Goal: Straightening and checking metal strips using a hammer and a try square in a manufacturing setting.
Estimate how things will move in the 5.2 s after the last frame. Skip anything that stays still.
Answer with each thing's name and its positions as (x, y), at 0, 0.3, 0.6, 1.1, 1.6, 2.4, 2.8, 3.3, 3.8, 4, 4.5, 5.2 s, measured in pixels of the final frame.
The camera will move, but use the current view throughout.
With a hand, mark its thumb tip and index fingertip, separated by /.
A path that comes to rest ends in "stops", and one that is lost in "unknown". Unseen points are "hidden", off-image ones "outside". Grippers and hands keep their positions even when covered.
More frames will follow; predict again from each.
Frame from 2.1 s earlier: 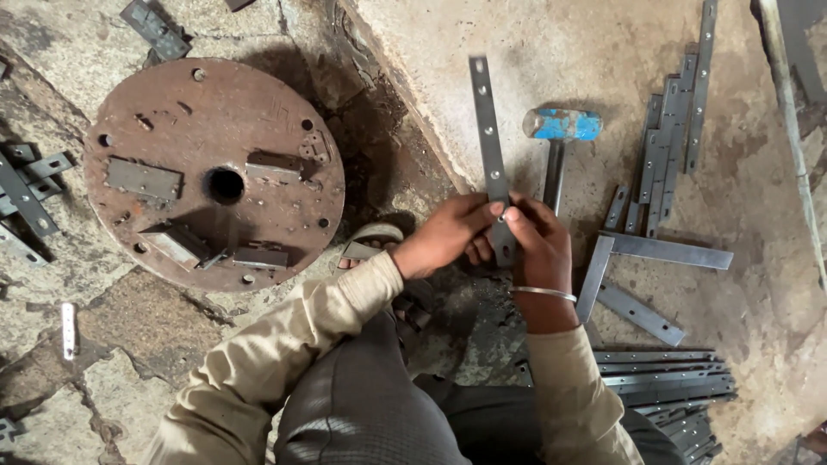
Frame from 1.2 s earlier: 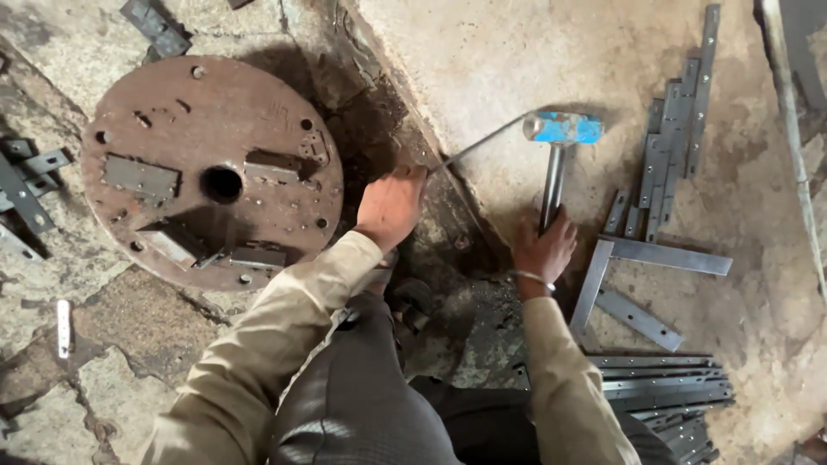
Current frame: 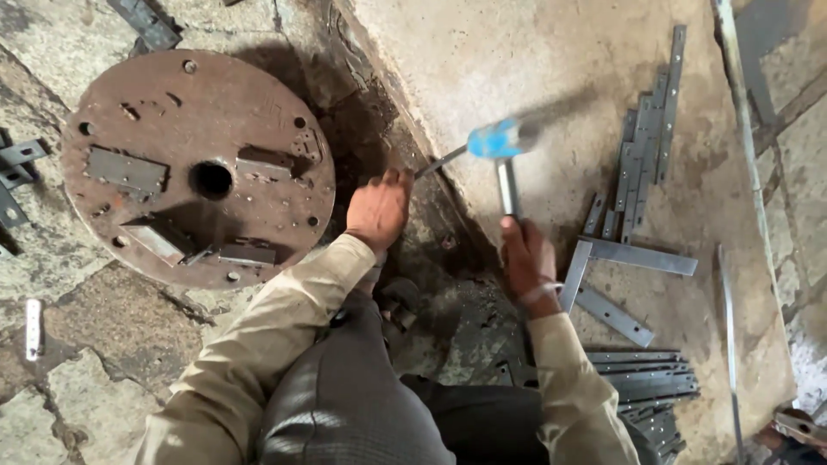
perforated metal strip: (446, 158) (445, 166) (436, 171) (497, 192) (513, 184) (538, 118) outside outside outside hidden outside hidden
blue-headed hammer: (508, 189) (541, 220) (552, 189) (538, 174) stops
steel try square: (607, 252) (607, 252) (607, 252) (607, 252) (615, 258) (810, 235) hidden hidden outside hidden hidden outside
left hand: (397, 198)/(402, 180) (394, 202)/(397, 190) (399, 210)/(396, 209) (485, 169)/(497, 203) (497, 148)/(515, 198) (530, 170)/(517, 173) outside/(779, 126) outside outside outside outside outside
right hand: (517, 225)/(515, 239) (529, 237)/(523, 244) (534, 218)/(527, 241) (549, 240)/(581, 229) (562, 264)/(584, 273) (628, 213)/(643, 213) (601, 332)/(675, 298) (566, 407)/(636, 379) (549, 397)/(611, 374) (550, 403)/(613, 378) (545, 405)/(604, 379) (542, 401)/(602, 376)

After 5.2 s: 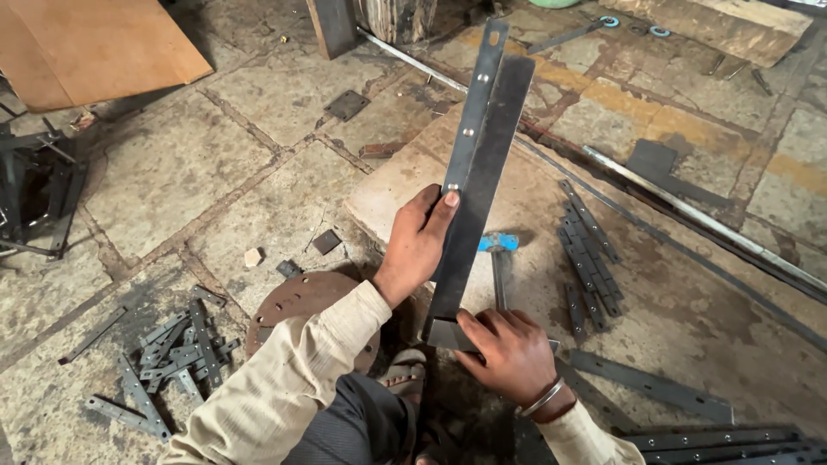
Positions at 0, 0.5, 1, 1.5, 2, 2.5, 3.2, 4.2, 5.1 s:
perforated metal strip: (465, 142) (468, 144) (466, 144) (465, 146) (466, 144) (470, 146) (452, 181) (447, 163) (492, 157)
steel try square: (463, 243) (463, 244) (461, 246) (460, 247) (462, 246) (464, 248) (589, 274) (639, 323) (639, 323)
left hand: (454, 192)/(447, 212) (454, 194)/(447, 214) (454, 194)/(447, 216) (453, 195)/(445, 217) (454, 194)/(447, 215) (455, 195)/(449, 217) (449, 177)/(466, 199) (447, 155)/(467, 180) (510, 199)/(517, 204)
right hand: (459, 353)/(460, 313) (458, 355)/(459, 313) (461, 356)/(460, 313) (461, 357)/(460, 315) (459, 356)/(459, 314) (460, 358)/(459, 315) (543, 305)/(565, 296) (551, 271)/(561, 281) (524, 216)/(523, 193)

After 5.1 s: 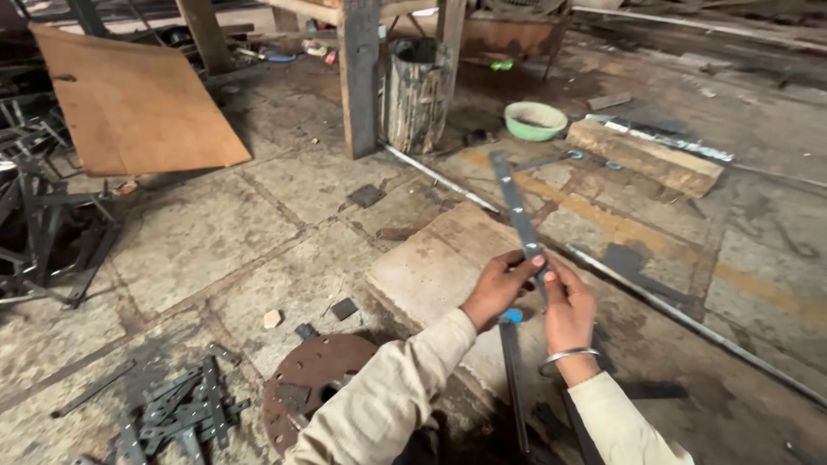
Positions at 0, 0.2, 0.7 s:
perforated metal strip: (523, 226) (498, 237) (481, 319)
left hand: (539, 258)/(541, 264) (515, 269)/(504, 268) (455, 321)/(441, 324)
right hand: (548, 273)/(547, 256) (539, 278)/(536, 265) (515, 316)/(502, 309)

